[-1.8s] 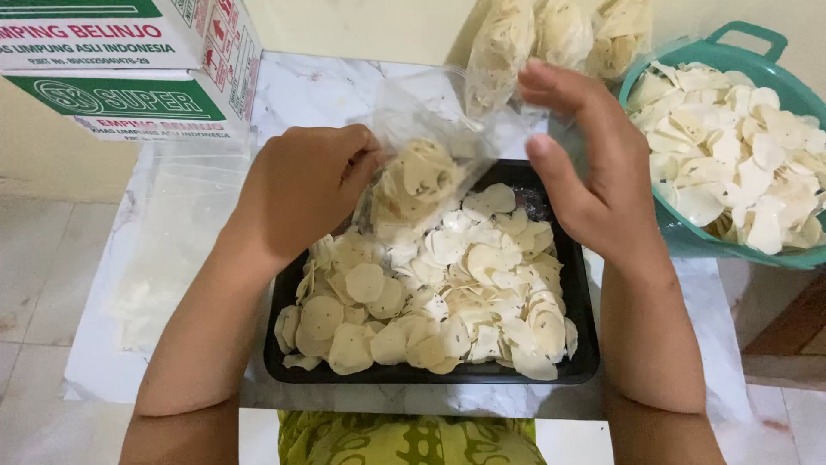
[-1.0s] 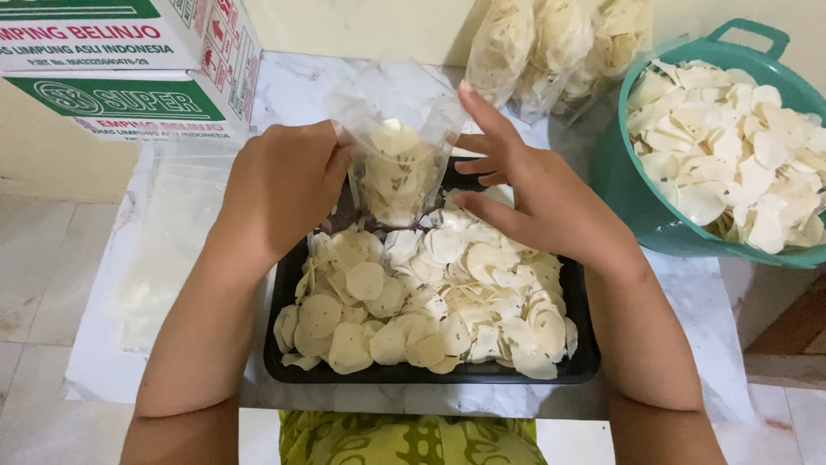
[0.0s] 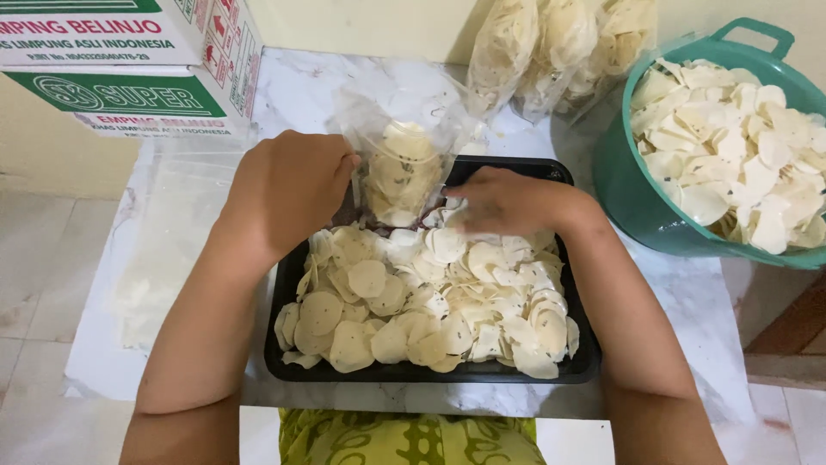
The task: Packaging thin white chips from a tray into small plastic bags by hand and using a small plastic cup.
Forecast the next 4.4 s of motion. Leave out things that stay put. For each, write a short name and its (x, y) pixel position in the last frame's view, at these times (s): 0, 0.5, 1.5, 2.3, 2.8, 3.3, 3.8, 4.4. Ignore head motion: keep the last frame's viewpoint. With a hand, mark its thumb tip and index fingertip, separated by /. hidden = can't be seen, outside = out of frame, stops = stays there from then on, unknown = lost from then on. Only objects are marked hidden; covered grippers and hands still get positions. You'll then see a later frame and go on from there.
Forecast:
clear plastic bag of chips: (401, 155) (403, 160) (434, 183) (443, 192) (427, 149) (410, 158) (403, 156) (402, 155)
handful of white chips: hidden (483, 222) (583, 134) (566, 154) hidden hidden hidden hidden
left hand: (340, 150)/(317, 188) (339, 148)/(320, 192) (391, 155)/(388, 161) (408, 155)/(400, 160) (365, 133)/(372, 140) (361, 157)/(369, 159) (348, 155)/(333, 185) (350, 157)/(323, 185)
right hand: (460, 224)/(446, 197) (478, 241)/(465, 235) (579, 114)/(593, 98) (512, 148)/(527, 117) (602, 117)/(603, 37) (469, 165)/(467, 170) (447, 191)/(458, 182) (478, 213)/(482, 194)

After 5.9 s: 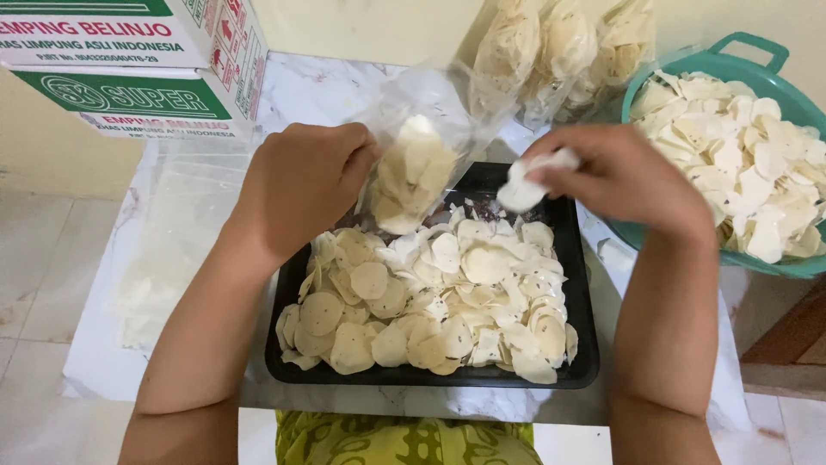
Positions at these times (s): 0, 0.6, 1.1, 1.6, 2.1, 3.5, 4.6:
clear plastic bag of chips: (416, 158) (472, 183) (482, 186) (455, 164) (413, 159) (418, 150) (418, 163)
handful of white chips: (532, 178) (548, 148) (520, 173) hidden hidden hidden hidden
left hand: (367, 146)/(357, 159) (422, 166)/(414, 167) (432, 180)/(424, 183) (407, 154)/(400, 156) (363, 152)/(348, 148) (373, 156)/(357, 169) (364, 162)/(343, 188)
right hand: (540, 177)/(525, 160) (558, 137)/(573, 103) (543, 155)/(533, 149) (593, 127)/(619, 90) (502, 152)/(507, 96) (482, 148)/(477, 160) (505, 270)/(452, 237)

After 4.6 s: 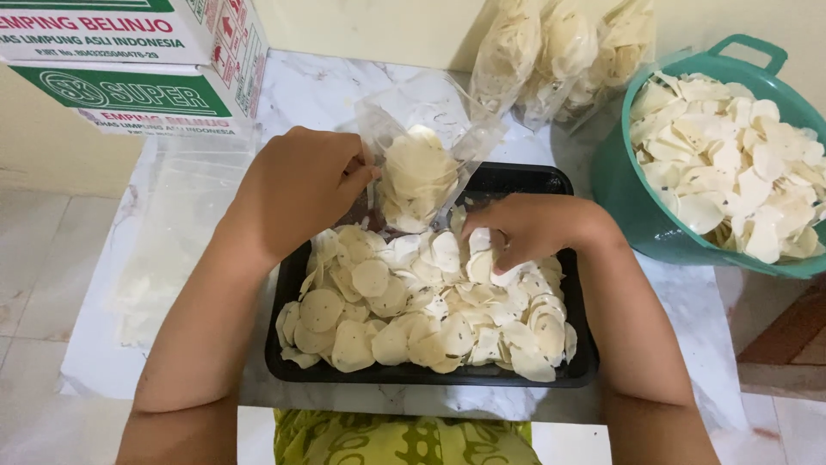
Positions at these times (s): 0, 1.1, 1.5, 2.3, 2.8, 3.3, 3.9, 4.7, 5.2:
clear plastic bag of chips: (419, 161) (455, 180) (458, 180) (488, 192) (480, 197) (481, 195) (475, 198) (458, 201) (451, 204)
handful of white chips: (483, 245) (573, 135) (547, 129) (511, 193) hidden hidden hidden hidden hidden
left hand: (366, 160)/(344, 186) (416, 164)/(410, 165) (419, 166)/(410, 170) (441, 188)/(435, 186) (439, 187)/(437, 189) (440, 184)/(433, 185) (441, 190)/(442, 182) (432, 172)/(438, 169) (433, 175)/(440, 171)
right hand: (504, 269)/(451, 236) (570, 163)/(606, 53) (548, 138)/(600, 95) (513, 169)/(545, 174) (523, 217)/(517, 197) (520, 210)/(525, 172) (524, 217)/(509, 217) (528, 235)/(514, 213) (501, 228)/(480, 226)

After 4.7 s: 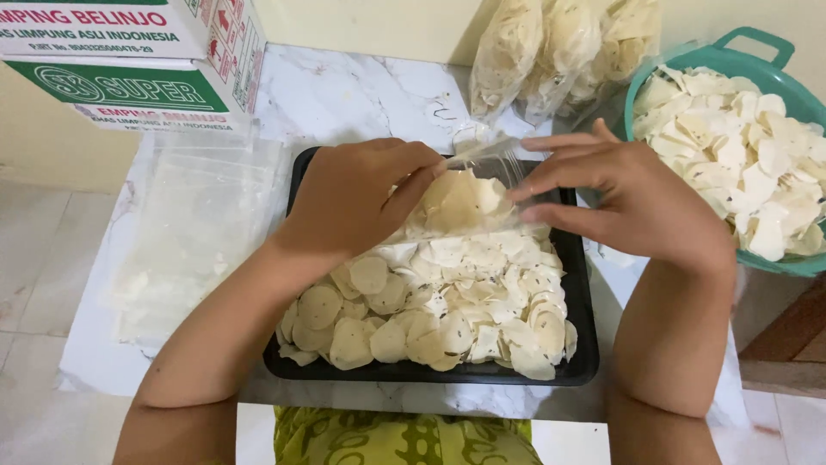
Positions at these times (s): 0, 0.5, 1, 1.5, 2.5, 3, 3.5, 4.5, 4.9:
clear plastic bag of chips: (458, 196) (451, 199) (415, 157) (424, 154) (425, 157) (424, 156) (425, 156) (449, 172) (480, 182)
handful of white chips: hidden hidden hidden hidden hidden hidden (479, 246) (583, 126) (508, 169)
left hand: (431, 167)/(437, 163) (432, 169)/(439, 166) (363, 130)/(360, 127) (395, 200)/(385, 83) (431, 198)/(377, 50) (430, 194)/(376, 51) (413, 193)/(379, 54) (419, 146)/(419, 136) (445, 179)/(456, 165)
right hand: (530, 231)/(515, 208) (502, 223)/(481, 222) (501, 157)/(504, 82) (478, 160)/(466, 127) (490, 230)/(481, 220) (504, 260)/(477, 239) (493, 247)/(485, 238) (572, 133)/(594, 112) (544, 166)/(530, 149)

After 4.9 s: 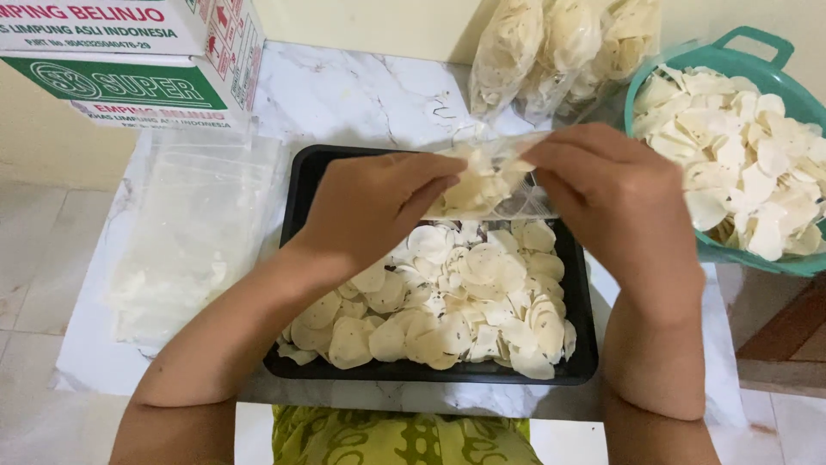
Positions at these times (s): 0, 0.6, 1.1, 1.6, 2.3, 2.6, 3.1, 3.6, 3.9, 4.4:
clear plastic bag of chips: (480, 181) (460, 157) (439, 147) (435, 147) (433, 150) (434, 149) (435, 150) (435, 151) (436, 151) (463, 161)
handful of white chips: hidden hidden hidden hidden hidden hidden (498, 239) (485, 236) (516, 193) (637, 76)
left hand: (446, 177)/(456, 163) (420, 131)/(410, 129) (397, 131)/(410, 119) (381, 167)/(375, 144) (386, 169)/(378, 149) (381, 171)/(378, 154) (384, 171)/(395, 134) (380, 173)/(379, 154) (388, 145)/(377, 172) (419, 154)/(403, 176)
right hand: (544, 164)/(531, 147) (613, 114)/(627, 101) (516, 135)/(507, 110) (517, 212)/(512, 203) (531, 237)/(537, 233) (520, 255)/(523, 236) (498, 250)/(520, 243) (500, 244)/(496, 237) (530, 199)/(516, 177) (621, 82)/(676, 65)

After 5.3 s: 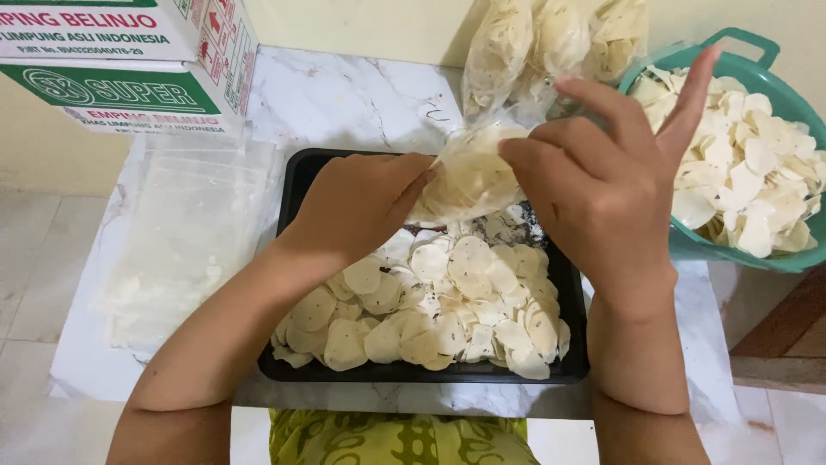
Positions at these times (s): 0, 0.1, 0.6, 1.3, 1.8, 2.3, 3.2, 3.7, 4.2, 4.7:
clear plastic bag of chips: (471, 174) (469, 176) (477, 182) (472, 184) (474, 185) (472, 184) (467, 185) (457, 182) (449, 192) (435, 159)
left hand: (427, 174)/(418, 173) (425, 176)/(426, 165) (432, 180)/(439, 166) (435, 182)/(435, 174) (431, 187)/(438, 171) (432, 185)/(438, 173) (421, 175)/(422, 169) (423, 173)/(411, 181) (473, 252)/(452, 100) (440, 193)/(447, 116)
right hand: (506, 125)/(515, 148) (504, 134)/(505, 151) (511, 134)/(509, 148) (500, 138)/(500, 151) (498, 152)/(514, 154) (522, 131)/(529, 159) (511, 175)/(506, 181) (488, 176)/(480, 158) (454, 238)/(454, 196) (485, 172)/(523, 52)

